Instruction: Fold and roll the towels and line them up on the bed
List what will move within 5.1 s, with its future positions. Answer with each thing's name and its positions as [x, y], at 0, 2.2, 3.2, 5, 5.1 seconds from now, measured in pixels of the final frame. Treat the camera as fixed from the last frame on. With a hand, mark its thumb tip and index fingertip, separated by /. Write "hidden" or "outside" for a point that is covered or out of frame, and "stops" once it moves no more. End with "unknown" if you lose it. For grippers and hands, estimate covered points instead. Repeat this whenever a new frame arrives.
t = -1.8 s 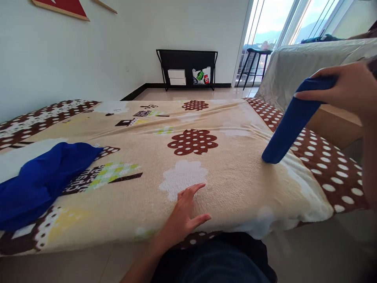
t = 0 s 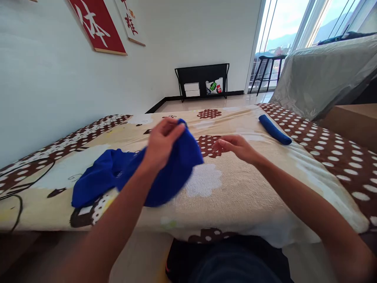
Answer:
blue towel: [171, 169] [206, 156] [208, 159] [210, 175] [209, 175]
left hand: [185, 126]/[179, 127] [145, 163]/[141, 163] unknown
right hand: [219, 142]/[216, 150] [281, 146]/[284, 146] [299, 172]/[294, 170] [266, 139]/[265, 140] [266, 139]/[265, 140]

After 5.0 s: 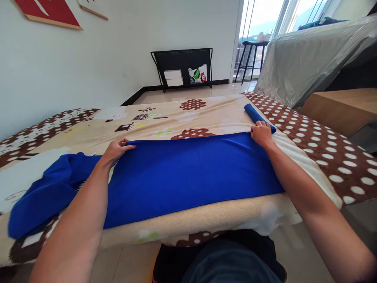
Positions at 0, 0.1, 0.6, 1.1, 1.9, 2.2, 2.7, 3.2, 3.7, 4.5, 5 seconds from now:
left hand: [137, 146]/[132, 145] [136, 147]/[130, 145] [143, 145]/[140, 139] [175, 152]/[173, 144] [138, 153]/[134, 149] [193, 147]/[192, 139] [152, 153]/[151, 147] [147, 169]/[146, 158] [102, 226]/[101, 203] [184, 195]/[179, 179] [146, 189]/[144, 173]
right hand: [252, 130]/[251, 131] [253, 130]/[251, 131] [244, 132]/[242, 128] [213, 146]/[212, 139] [249, 135]/[253, 131] [201, 145]/[199, 138] [242, 140]/[241, 134] [250, 153]/[251, 143] [289, 182]/[284, 166] [229, 189]/[229, 173] [246, 174]/[246, 160]

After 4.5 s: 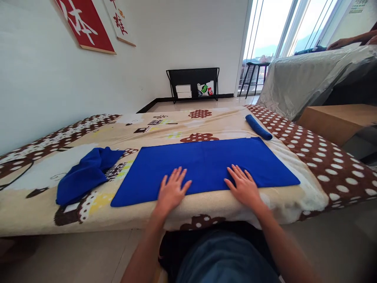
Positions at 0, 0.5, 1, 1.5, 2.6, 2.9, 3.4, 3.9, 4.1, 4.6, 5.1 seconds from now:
blue towel: [204, 164] [203, 165] [203, 164] [204, 166] [202, 165] [202, 164] [204, 164] [205, 163] [207, 157] [201, 124] [196, 112]
left hand: [189, 183]/[186, 171] [161, 174]/[159, 163] [156, 179]/[153, 169] [203, 162]/[206, 152] [170, 149]/[167, 145] [159, 148]/[152, 146] [203, 142]/[202, 140] [202, 140]/[202, 140] [197, 132]/[196, 131] [133, 73]/[126, 71] [113, 53]/[104, 47]
right hand: [228, 181]/[229, 169] [243, 168]/[243, 158] [263, 170]/[261, 159] [208, 158]/[207, 150] [237, 144]/[237, 140] [248, 142]/[252, 137] [208, 201]/[201, 190] [213, 191]/[208, 188] [218, 179]/[214, 180] [264, 66]/[266, 69] [249, 40]/[260, 37]

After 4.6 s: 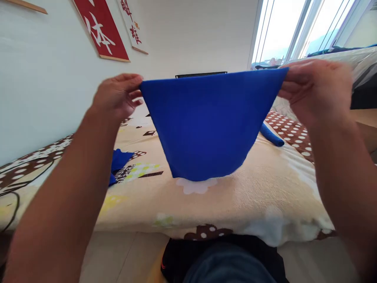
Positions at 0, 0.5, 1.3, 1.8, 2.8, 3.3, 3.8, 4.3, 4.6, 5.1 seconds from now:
blue towel: [209, 130] [204, 117] [209, 109] [211, 129] [215, 172] [215, 167] [215, 171] [215, 169] [215, 169] [215, 173]
left hand: [144, 80]/[138, 78] [127, 62]/[119, 57] [104, 57]/[99, 53] [163, 92]/[156, 90] [175, 211]/[175, 214] [213, 187]/[213, 174] [187, 196]/[190, 185] [197, 158]/[196, 151] [195, 154]/[195, 149] [198, 148]/[195, 143]
right hand: [279, 70]/[281, 73] [263, 44]/[275, 39] [302, 33]/[298, 42] [259, 77]/[261, 81] [268, 203]/[268, 206] [218, 188]/[214, 175] [248, 193]/[245, 178] [222, 157]/[223, 149] [226, 150]/[227, 146] [223, 147]/[225, 142]

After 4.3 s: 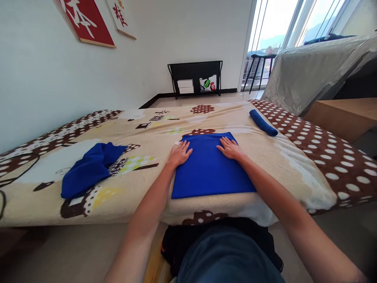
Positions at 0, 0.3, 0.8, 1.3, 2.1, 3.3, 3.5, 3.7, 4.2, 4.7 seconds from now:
left hand: [193, 151]/[191, 144] [190, 147]/[191, 142] [194, 141]/[190, 136] [205, 142]/[205, 137] [208, 147]/[208, 142] [181, 195]/[188, 182] [196, 189]/[203, 176] [212, 185]/[214, 172] [176, 204]/[183, 187] [169, 203]/[179, 195]
right hand: [217, 149]/[219, 142] [221, 142]/[223, 138] [219, 139]/[220, 135] [207, 142]/[206, 137] [210, 147]/[209, 141] [244, 186]/[237, 174] [229, 181]/[223, 172] [215, 183]/[213, 171] [252, 195]/[243, 184] [259, 192]/[249, 185]

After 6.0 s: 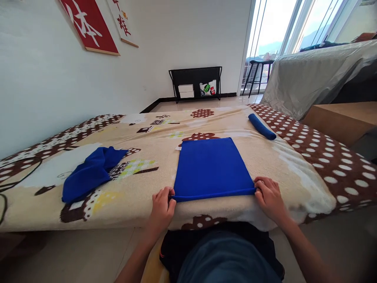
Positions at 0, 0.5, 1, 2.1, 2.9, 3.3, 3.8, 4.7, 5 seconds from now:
left hand: [171, 198]/[175, 197] [174, 198]/[181, 199] [204, 197]/[209, 195] [171, 203]/[175, 201] [200, 197]/[207, 195] [184, 207]/[194, 195] [172, 201]/[179, 195] [188, 191]/[193, 184] [211, 192]/[211, 189]
right hand: [258, 188]/[255, 190] [253, 192]/[246, 189] [219, 197]/[212, 194] [261, 198]/[255, 194] [228, 196]/[221, 192] [243, 201]/[230, 193] [258, 193]/[250, 188] [239, 187]/[232, 183] [217, 190]/[216, 187]

